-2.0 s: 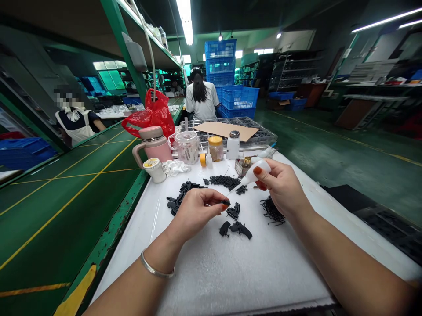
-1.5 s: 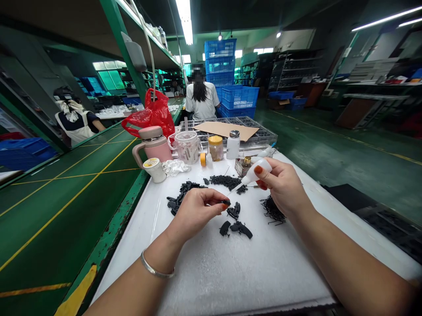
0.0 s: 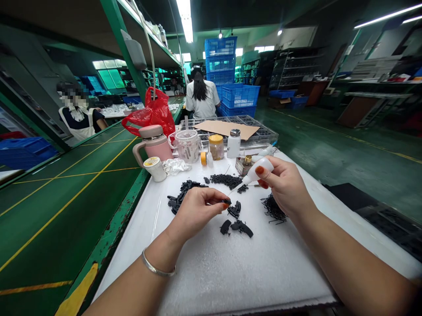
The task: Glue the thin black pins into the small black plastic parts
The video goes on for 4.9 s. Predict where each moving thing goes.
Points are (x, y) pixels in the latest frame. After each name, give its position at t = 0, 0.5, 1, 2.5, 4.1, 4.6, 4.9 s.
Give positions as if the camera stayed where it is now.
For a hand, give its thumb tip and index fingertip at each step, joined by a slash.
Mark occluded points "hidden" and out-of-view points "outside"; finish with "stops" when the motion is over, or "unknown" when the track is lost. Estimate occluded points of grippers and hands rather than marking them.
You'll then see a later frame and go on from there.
white glue squeeze bottle: (258, 169) (261, 167) (251, 178) (272, 162) (268, 167) stops
flat black plastic part: (226, 201) (225, 201) (225, 197) (255, 166) (249, 171) stops
left hand: (229, 204)/(231, 202) (228, 205)/(231, 202) (229, 201)/(224, 190) (239, 190)/(244, 195) (228, 201)/(236, 205) unknown
right hand: (255, 167)/(256, 175) (259, 162)/(258, 172) (237, 190)/(240, 183) (260, 160)/(263, 172) (253, 165)/(258, 179) stops

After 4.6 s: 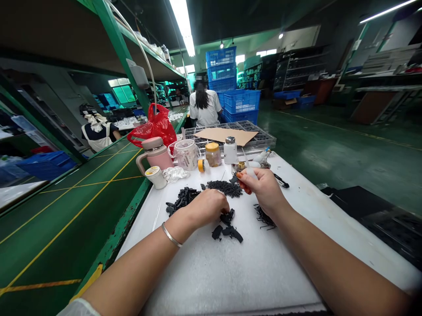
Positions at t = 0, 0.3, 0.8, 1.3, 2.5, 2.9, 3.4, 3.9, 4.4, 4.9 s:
white glue squeeze bottle: (251, 174) (250, 174) (249, 174) (249, 175) (239, 190) (237, 192) (236, 185) stops
flat black plastic part: (234, 178) (234, 179) (233, 179) (233, 180) (221, 200) (220, 202) (224, 197) (223, 199) stops
right hand: (235, 173)/(244, 185) (235, 174)/(243, 186) (235, 174)/(243, 186) (234, 174)/(243, 187) (221, 194)/(229, 204) (220, 196)/(227, 206) (225, 190)/(230, 200) (223, 192)/(230, 202) stops

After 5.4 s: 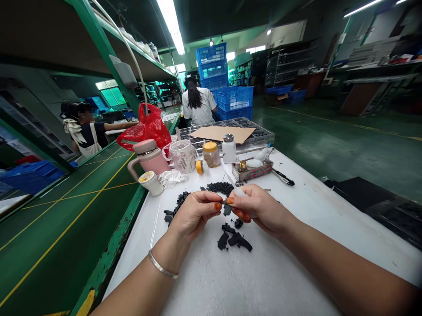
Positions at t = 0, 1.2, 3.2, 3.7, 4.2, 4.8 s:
white glue squeeze bottle: (240, 193) (242, 191) (241, 195) (252, 189) (259, 193) (258, 191)
left hand: (224, 206)/(220, 199) (223, 197)/(221, 197) unknown
right hand: (227, 201)/(239, 212) (228, 198)/(238, 207) (232, 203)/(246, 204) (246, 196)/(245, 197) (269, 205)/(263, 206) (263, 200)/(259, 201)

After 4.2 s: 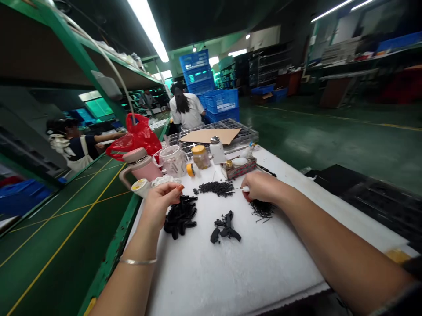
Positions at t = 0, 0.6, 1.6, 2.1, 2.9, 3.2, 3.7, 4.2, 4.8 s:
white glue squeeze bottle: (245, 189) (245, 187) (232, 186) (231, 187) (227, 192) (228, 189) (223, 201) (232, 191) (232, 194)
flat black plastic part: hidden hidden hidden (187, 194) (206, 202) (207, 203) (207, 197) (206, 200) (209, 202)
left hand: (184, 187)/(183, 189) (197, 200)/(199, 197) (188, 200)/(194, 201) (189, 195)/(194, 191) (210, 202)/(206, 194) (206, 195)/(202, 190) (209, 198)/(206, 189) (207, 199)/(204, 192) (210, 200)/(207, 188)
right hand: (254, 198)/(250, 200) (249, 194)/(246, 196) (228, 194)/(229, 196) (223, 195)/(225, 197) (216, 200)/(216, 205) (213, 195)/(217, 200) (206, 212)/(213, 214) (214, 196)/(218, 200) (215, 193)/(220, 199)

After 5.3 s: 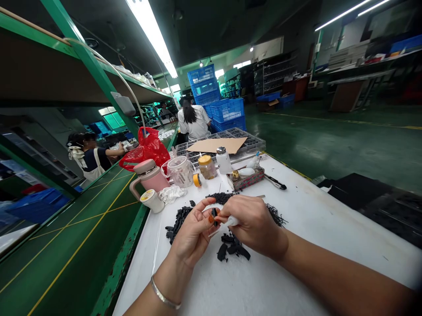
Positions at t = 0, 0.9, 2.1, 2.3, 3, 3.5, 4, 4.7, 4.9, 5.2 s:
white glue squeeze bottle: (232, 221) (232, 204) (239, 185) (247, 183) (239, 185) (238, 186) (241, 183) (229, 204) (231, 204) (242, 188)
flat black plastic part: (214, 215) (217, 223) (209, 209) (209, 210) (210, 211) (211, 211) (210, 211) (213, 208) (215, 208) (227, 193)
left hand: (217, 217)/(214, 200) (221, 227)/(219, 221) (213, 211)/(214, 207) (212, 212)/(214, 207) (214, 213)/(215, 208) (214, 214)/(216, 209) (214, 214)/(215, 209) (214, 210)/(202, 190) (219, 211)/(205, 192) (205, 203)/(198, 190)
right hand: (228, 217)/(224, 224) (215, 217)/(225, 217) (230, 187)/(232, 180) (232, 188)/(242, 185) (230, 187)/(235, 189) (229, 189)/(234, 191) (232, 184)/(238, 188) (214, 209)/(219, 212) (214, 208)/(222, 214) (228, 189)/(235, 198)

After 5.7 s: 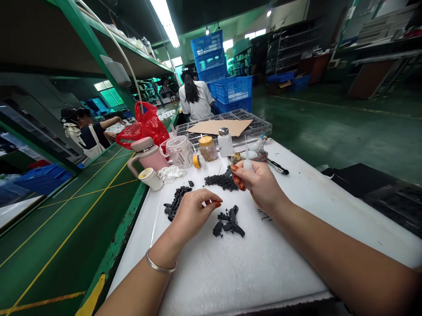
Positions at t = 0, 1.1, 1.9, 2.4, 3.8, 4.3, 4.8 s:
white glue squeeze bottle: (248, 167) (256, 160) (256, 161) (240, 180) (231, 206) (230, 204) (228, 202)
flat black plastic part: (229, 172) (236, 163) (235, 164) (220, 191) (212, 225) stops
left hand: (220, 202)/(223, 203) (220, 189)/(224, 189) (213, 187)/(223, 188) (199, 182)/(196, 180) (209, 211)/(207, 216) stops
right hand: (231, 167)/(237, 178) (240, 158)/(245, 172) (239, 159)/(245, 172) (220, 185)/(229, 194) (212, 227)/(221, 227) (212, 224)/(223, 228) (210, 219)/(221, 227)

